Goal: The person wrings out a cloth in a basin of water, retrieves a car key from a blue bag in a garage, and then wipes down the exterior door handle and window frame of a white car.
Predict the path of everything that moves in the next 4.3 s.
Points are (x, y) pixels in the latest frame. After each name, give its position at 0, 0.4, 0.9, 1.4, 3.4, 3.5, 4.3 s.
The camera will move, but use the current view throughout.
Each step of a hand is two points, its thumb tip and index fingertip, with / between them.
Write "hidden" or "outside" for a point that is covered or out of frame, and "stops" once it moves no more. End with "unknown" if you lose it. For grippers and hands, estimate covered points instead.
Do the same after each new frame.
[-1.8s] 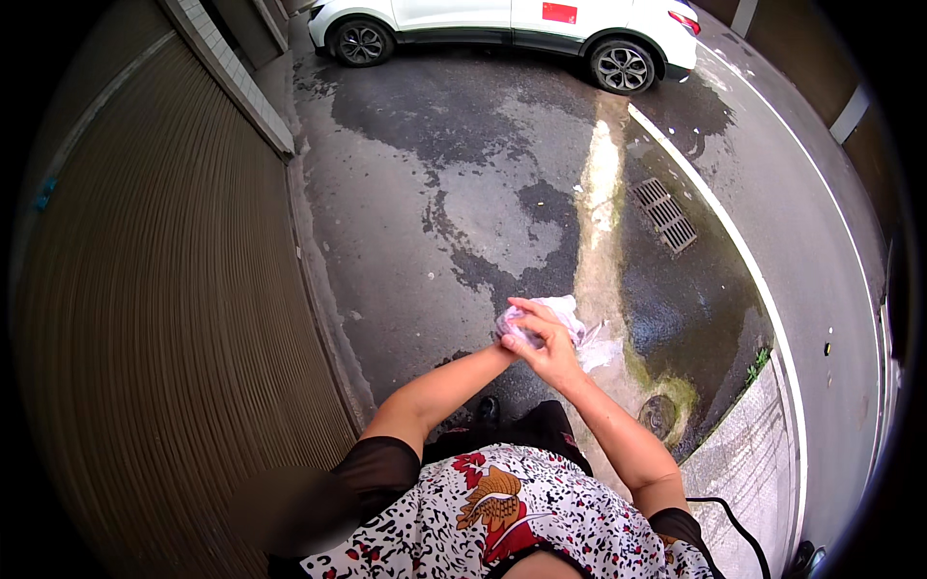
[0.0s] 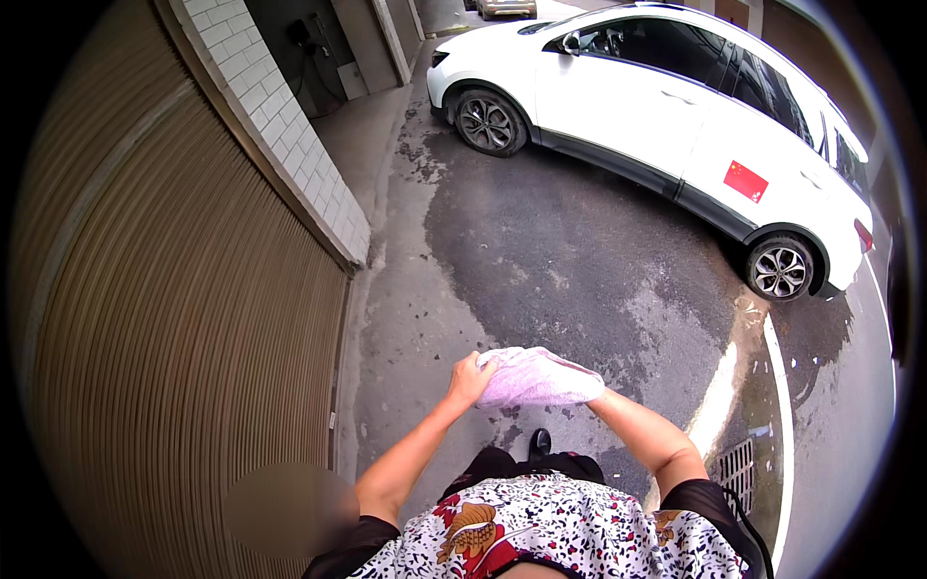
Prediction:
light purple cloth: (536, 379) (521, 270) (509, 168) (456, 134) (346, 118) (345, 120) (316, 130)
left hand: (493, 359)/(480, 363) (455, 265)/(455, 272) (476, 157)/(487, 165) (425, 120)/(424, 123) (334, 121)/(340, 119) (333, 124)/(338, 121) (307, 138)/(308, 135)
right hand: (539, 354)/(511, 359) (533, 254)/(512, 263) (504, 153)/(489, 160) (473, 133)/(464, 140) (373, 104)/(376, 106) (375, 104)/(377, 107) (297, 146)/(299, 148)

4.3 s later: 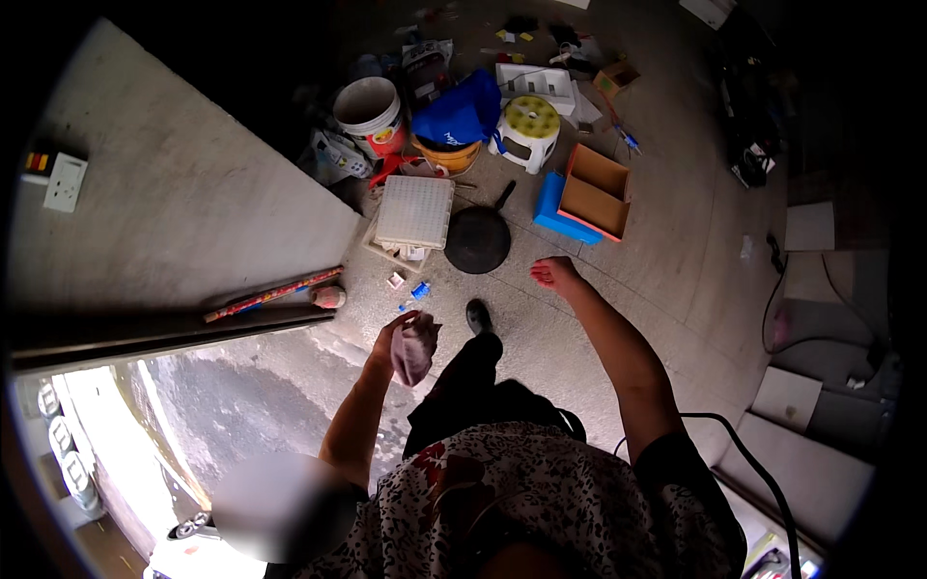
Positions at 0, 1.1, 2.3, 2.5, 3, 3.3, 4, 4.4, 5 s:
light purple cloth: (414, 349) (537, 253) (509, 428) (519, 471) (506, 509) (527, 538) (548, 556) (538, 538) (528, 526)
blue fabric bag: (459, 111) (469, 113) (448, 417) (451, 485) (418, 517) (441, 507) (495, 521) (463, 511) (451, 497)
left hand: (411, 313)/(430, 317) (523, 235)/(530, 241) (474, 399)/(422, 407) (486, 469)/(479, 475) (502, 504)/(493, 514) (523, 500)/(507, 507) (559, 517)/(550, 522) (544, 501)/(533, 506) (529, 488)/(516, 492)
right hand: (538, 259)/(532, 263) (492, 135)/(498, 140) (437, 343)/(431, 353) (426, 411)/(424, 416) (426, 433)/(427, 431) (458, 435)/(465, 439) (480, 464)/(480, 445) (485, 463)/(498, 454) (465, 453)/(483, 447)

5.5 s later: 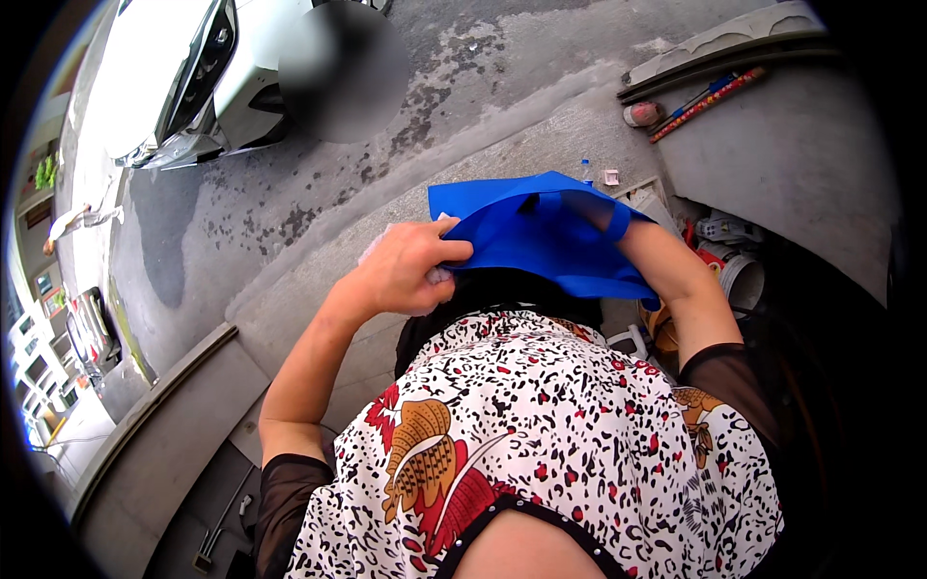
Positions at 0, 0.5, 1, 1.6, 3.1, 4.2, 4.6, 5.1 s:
light purple cloth: (375, 248) (382, 232) (419, 254) (489, 265) (599, 223) outside outside hidden
blue fabric bag: (536, 232) (555, 244) (543, 243) (634, 274) (750, 325) hidden hidden hidden
black and silver car key fob: hidden (532, 219) (556, 251) (584, 308) (658, 179) outside hidden hidden
left hand: (439, 273)/(447, 259) (447, 265)/(455, 247) (446, 234)/(452, 214) (525, 261)/(538, 249) (649, 198)/(636, 182) outside outside unknown
right hand: (529, 216)/(496, 219) (542, 195)/(513, 201) (557, 244)/(540, 230) (609, 287)/(576, 292) (673, 179)/(660, 163) outside unknown

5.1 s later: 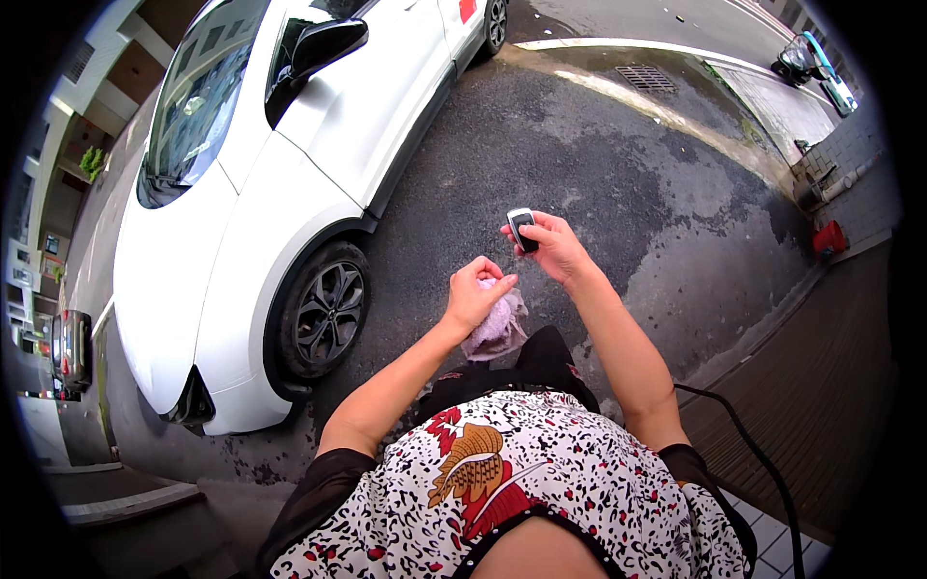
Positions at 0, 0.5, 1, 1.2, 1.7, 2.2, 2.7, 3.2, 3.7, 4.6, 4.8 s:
light purple cloth: (497, 327) (538, 250) (516, 187) (529, 161) (523, 107) (496, 85) (450, 38) (436, 33) (431, 34) (515, 43) (531, 49)
black and silver car key fob: (523, 230) (534, 139) (523, 96) (536, 92) (529, 53) (476, 14) (429, 11) (422, 13) (421, 19) (592, 77) (588, 77)
white car door with tinted window: (374, 94) (374, 94) (374, 94) (374, 94) (374, 94) (374, 94) (374, 94) (374, 94) (345, 79) (411, 73) (421, 84)
left hand: (512, 280)/(499, 280) (533, 207)/(521, 214) (506, 156)/(501, 161) (520, 131)/(515, 133) (513, 86)/(510, 88) (480, 67)/(477, 71) (440, 25)/(426, 21) (425, 22)/(407, 19) (422, 24)/(406, 22) (497, 32)/(487, 28) (512, 39)/(503, 34)
right hand: (522, 228)/(513, 221) (531, 135)/(522, 136) (522, 88)/(513, 91) (534, 80)/(526, 86) (519, 52)/(523, 53) (466, 18)/(468, 17) (435, 12)/(428, 9) (427, 12)/(420, 13) (428, 16)/(422, 17) (593, 78)/(586, 80) (598, 80)/(589, 87)

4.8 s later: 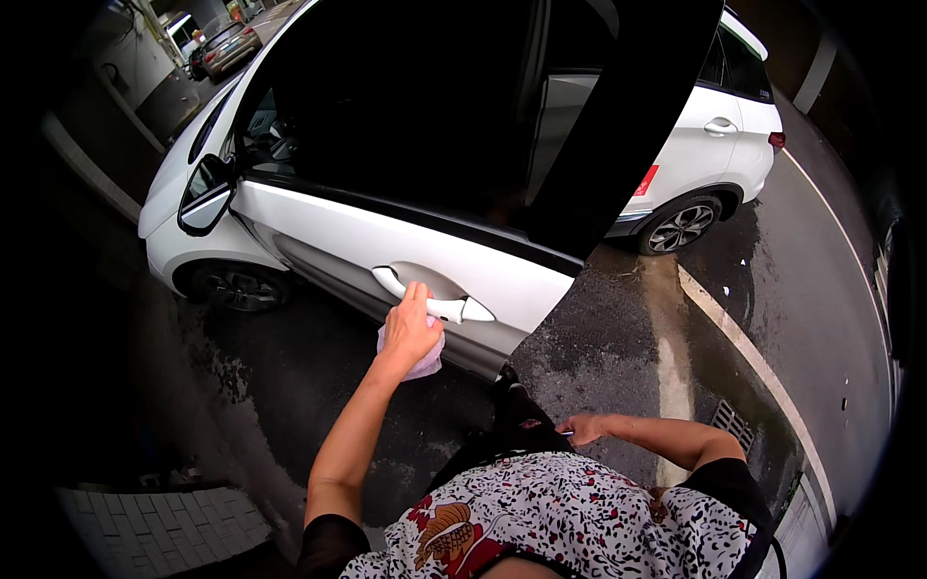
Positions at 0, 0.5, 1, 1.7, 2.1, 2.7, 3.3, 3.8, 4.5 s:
light purple cloth: (420, 359) (412, 377) (410, 376) (574, 201) outside (550, 220) (324, 189) (416, 212) (265, 117)
white car door with tinted window: (413, 232) (395, 249) (414, 254) (406, 220) (397, 206) (418, 222) (398, 200) hidden hidden
left hand: (436, 318)/(428, 300) (421, 336)/(412, 320) (412, 330)/(406, 309) (588, 242)/(588, 215) (658, 7)/outside (563, 242)/(567, 230) (314, 168)/(302, 177) (423, 200)/(403, 196) (246, 109)/(243, 126)
right hand: (560, 450)/(550, 439) (556, 424)/(544, 412) (601, 277)/(570, 266) (575, 228)/(546, 217) (583, 216)/(540, 215) (597, 216)/(552, 215) (616, 217)/(574, 215) unknown

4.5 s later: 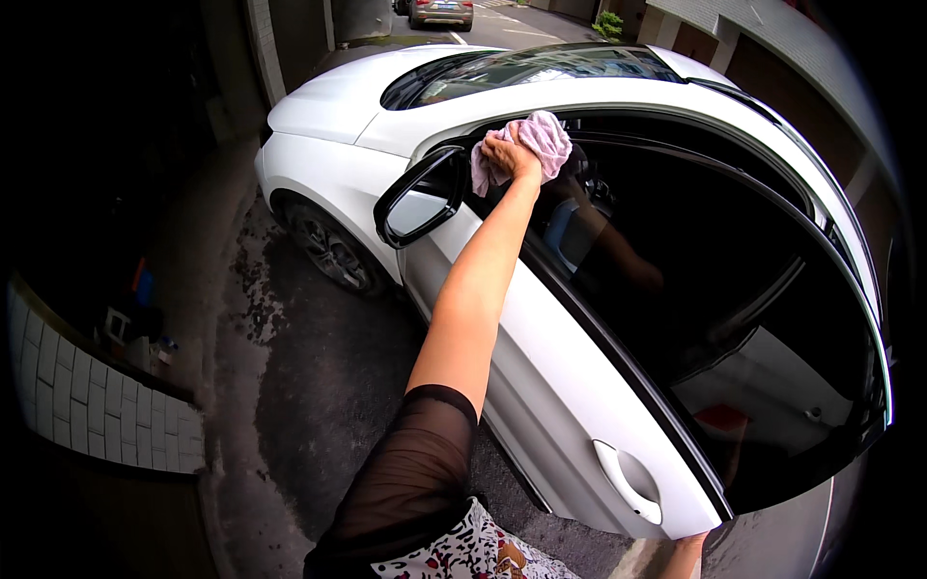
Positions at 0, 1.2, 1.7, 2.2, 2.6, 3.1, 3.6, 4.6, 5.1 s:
light purple cloth: (532, 148) (848, 367) (713, 456) (526, 293) (538, 362) (624, 497) (630, 517) (519, 531) (517, 525)
white car door with tinted window: hidden hidden hidden (614, 374) (628, 380) (630, 368) (615, 395) (589, 428) (594, 403)
left hand: (519, 120)/(498, 132) (836, 438)/(860, 392) (687, 488)/(713, 484) (561, 317)/(552, 282) (569, 359)/(532, 339) (631, 486)/(624, 466) (644, 531)/(622, 501) (524, 510)/(518, 503) (516, 502)/(521, 506)

